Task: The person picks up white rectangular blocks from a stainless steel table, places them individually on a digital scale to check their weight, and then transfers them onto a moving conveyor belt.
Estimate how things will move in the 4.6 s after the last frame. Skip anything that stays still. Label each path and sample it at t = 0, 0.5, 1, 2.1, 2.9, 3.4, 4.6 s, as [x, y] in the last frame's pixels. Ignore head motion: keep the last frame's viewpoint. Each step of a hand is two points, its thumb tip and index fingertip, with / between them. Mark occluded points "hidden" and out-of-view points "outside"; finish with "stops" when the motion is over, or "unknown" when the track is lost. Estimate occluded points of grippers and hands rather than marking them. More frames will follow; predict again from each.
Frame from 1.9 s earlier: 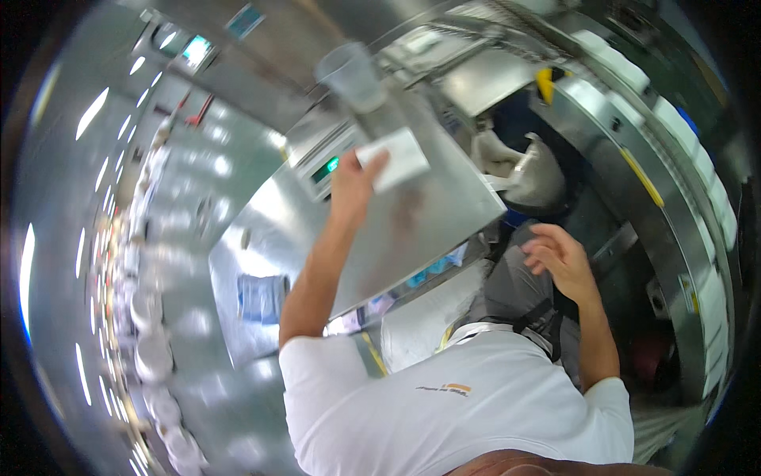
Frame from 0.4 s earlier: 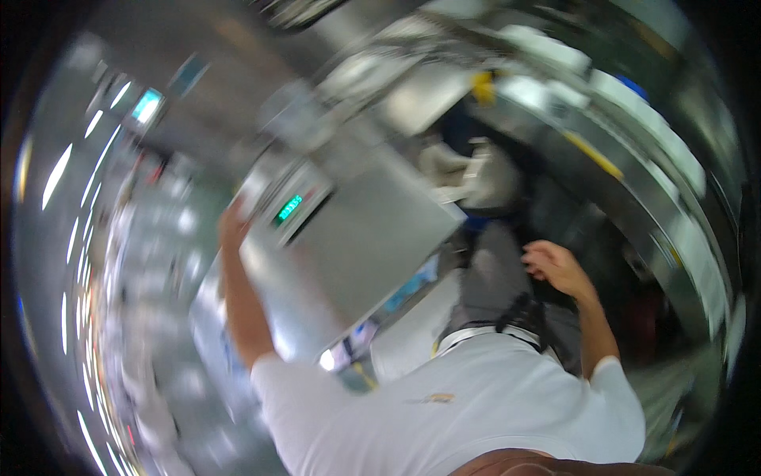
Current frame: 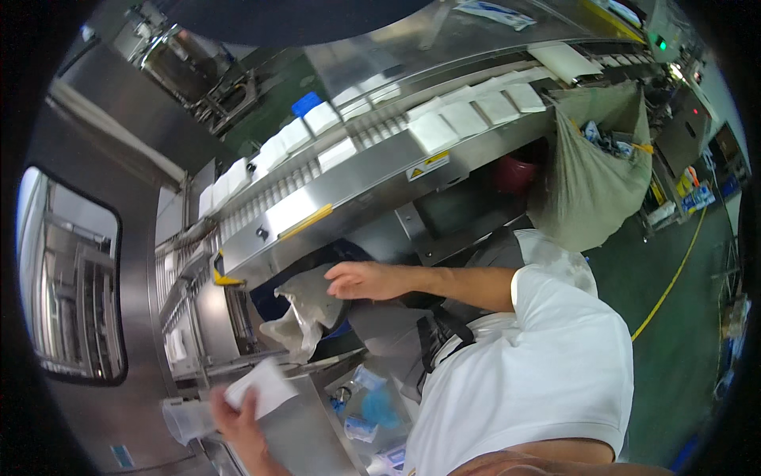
white folded wipe stack: [262, 389] [414, 207] [451, 113] hidden hidden hidden hidden
left hand: [246, 393]/[236, 393] [400, 197]/[382, 189] [407, 138]/[401, 133] [331, 352]/[321, 339] outside [274, 436]/[246, 431] [390, 279]/[379, 264]
right hand: [339, 297]/[329, 286] [425, 207]/[418, 203] [466, 119]/[461, 113] [544, 92]/[543, 81] [414, 263]/[417, 257] [389, 300]/[386, 291] [388, 255]/[386, 247]

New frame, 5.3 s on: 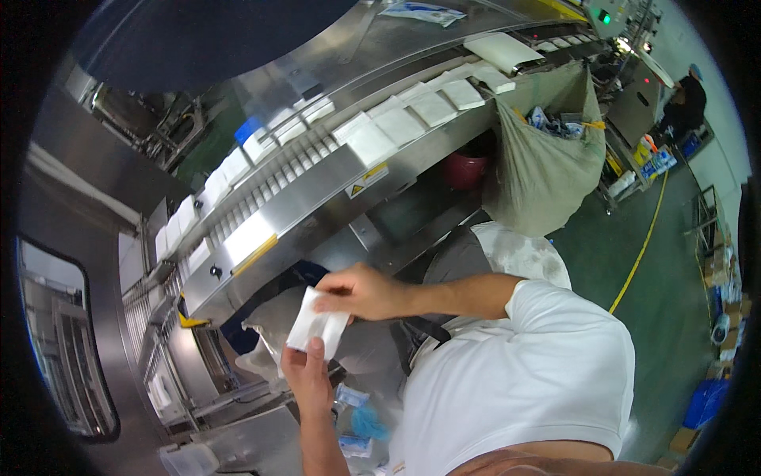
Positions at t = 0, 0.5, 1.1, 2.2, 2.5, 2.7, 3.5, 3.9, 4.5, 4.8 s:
white folded wipe stack: [319, 322] [246, 447] outside outside outside [167, 472] [174, 466] outside outside outside
left hand: [315, 338]/[308, 327] [255, 458]/[250, 455] outside outside outside [162, 473]/outside [173, 470]/outside outside outside outside
right hand: [319, 311]/[317, 306] [314, 355]/[304, 353] [321, 347]/[321, 346] [335, 337]/[338, 336] [336, 332]/[341, 329] [341, 326]/[345, 323] [356, 304]/[358, 306] [346, 324]/[352, 326] [356, 307]/[357, 309] [349, 302]/[353, 304]

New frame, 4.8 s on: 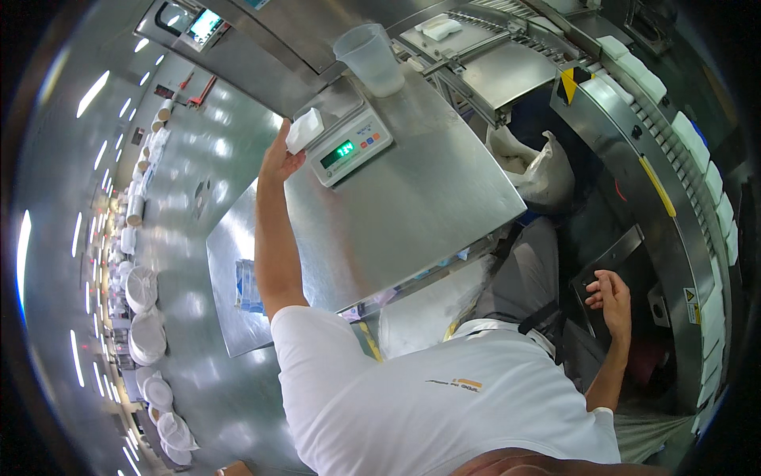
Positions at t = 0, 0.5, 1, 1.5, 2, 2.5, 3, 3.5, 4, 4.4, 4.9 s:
white folded wipe stack: [304, 129] [292, 128] [547, 115] [548, 60] [553, 64] [677, 208] hidden hidden hidden hidden hidden
thick white folded wipe stack: [441, 27] [441, 27] [441, 27] [441, 27] [441, 27] [441, 27] [441, 27] [441, 27] [437, 30] [435, 31] [471, 45]
left hand: [285, 122]/[297, 134] [284, 124]/[279, 128] [543, 121]/[539, 97] [551, 94]/[552, 88] [549, 88]/[556, 74] [668, 188]/[667, 181] [618, 233]/[621, 215] [481, 54]/[474, 46] [437, 46]/[424, 27] [438, 42]/[428, 26] [448, 19]/[439, 5]
right hand: [605, 275]/[596, 275] [599, 270]/[591, 270] [548, 150]/[559, 95] [561, 82]/[565, 71] [562, 87]/[571, 86] [682, 220]/[676, 209] [737, 284]/[736, 287] unknown

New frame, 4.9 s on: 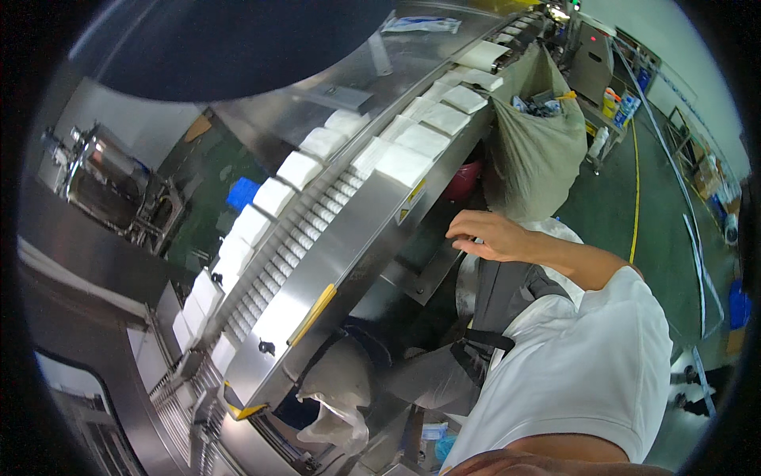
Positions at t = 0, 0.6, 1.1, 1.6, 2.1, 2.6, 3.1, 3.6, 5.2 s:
white folded wipe stack: hidden [263, 448] [414, 425] outside outside outside [431, 411] [405, 395] outside
thick white folded wipe stack: [233, 468] [258, 439] [409, 411] [399, 464] outside outside stops
left hand: [205, 469]/[190, 472] [267, 475]/[264, 464] [449, 421]/[390, 436] outside outside outside [423, 436]/[393, 426] [398, 416]/[389, 406] outside
right hand: [460, 247]/[455, 236] [408, 378]/[372, 368] [438, 426]/[389, 418] [395, 467]/[386, 470] outside [353, 455]/[367, 457] [433, 401]/[425, 379] [431, 383]/[408, 367] [431, 377]/[425, 374]

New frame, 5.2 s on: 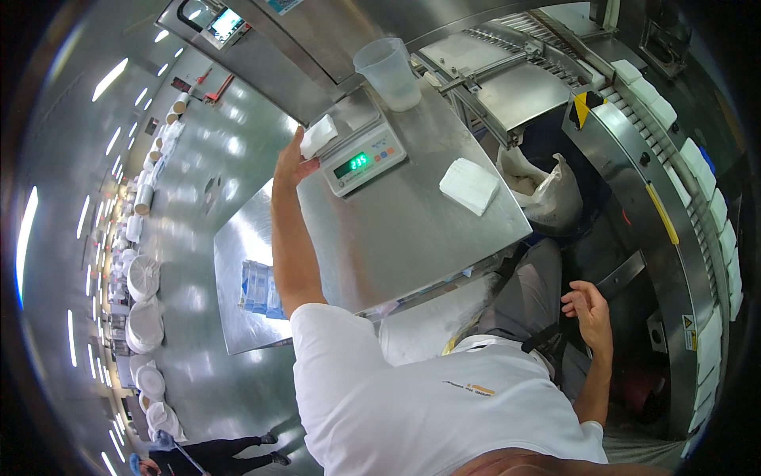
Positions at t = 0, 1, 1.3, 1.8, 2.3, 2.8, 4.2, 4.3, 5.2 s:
white folded wipe stack: [317, 136] [296, 132] [347, 40] [371, 57] [325, 49] hidden [313, 127] [307, 120] [559, 83]
left hand: [300, 127]/[309, 143] [294, 118]/[290, 120] [348, 39]/[331, 39] [380, 61]/[372, 58] [323, 56]/[322, 39] [350, 86]/[343, 74] [307, 120]/[305, 127] [308, 112]/[306, 116] [556, 119]/[553, 111]
right hand: [577, 292]/[572, 286] [572, 299]/[568, 293] [572, 301]/[567, 296] [583, 313]/[577, 310] [584, 311]/[577, 305] [574, 305]/[568, 306] [582, 307]/[577, 305] [584, 300]/[579, 299] [566, 114]/[566, 99]

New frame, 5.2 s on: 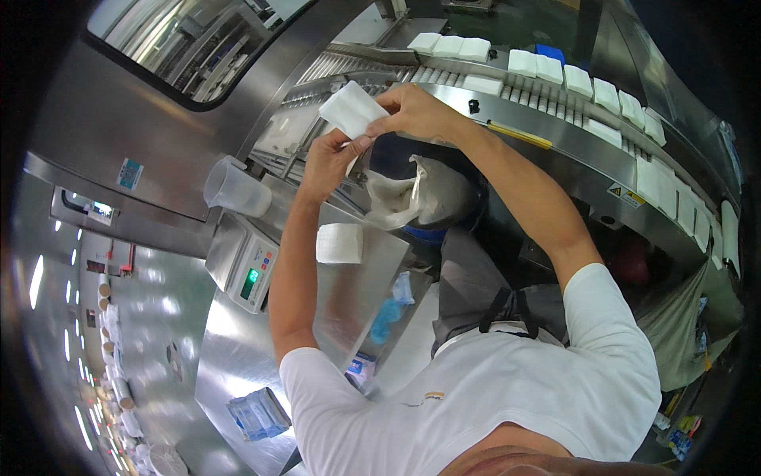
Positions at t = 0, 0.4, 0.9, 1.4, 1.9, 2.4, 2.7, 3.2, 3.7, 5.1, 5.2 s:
white folded wipe stack: [353, 112] [356, 104] [583, 145] hidden hidden hidden hidden hidden hidden hidden hidden
thick white folded wipe stack: [340, 243] [340, 243] [340, 243] [340, 243] [340, 243] [375, 238] [360, 256] [360, 262] [377, 262] [611, 254] [609, 259]
left hand: [369, 143]/[366, 136] [365, 132]/[362, 133] [398, 203]/[398, 174] [446, 256]/[441, 221] [309, 252]/[298, 246] [373, 248]/[348, 237] [370, 266]/[344, 247] [369, 271]/[353, 253] [375, 274]/[356, 260] [583, 268]/[570, 218] [577, 265]/[578, 233]
right hand: [371, 134]/[367, 119] [370, 123]/[374, 121] [591, 151]/[583, 150] [678, 152]/[677, 157] [631, 172]/[625, 166] [386, 231]/[394, 230] [379, 258]/[371, 238] [379, 260]/[359, 237] [393, 259]/[380, 216] [604, 278]/[631, 228] [630, 282]/[631, 221]

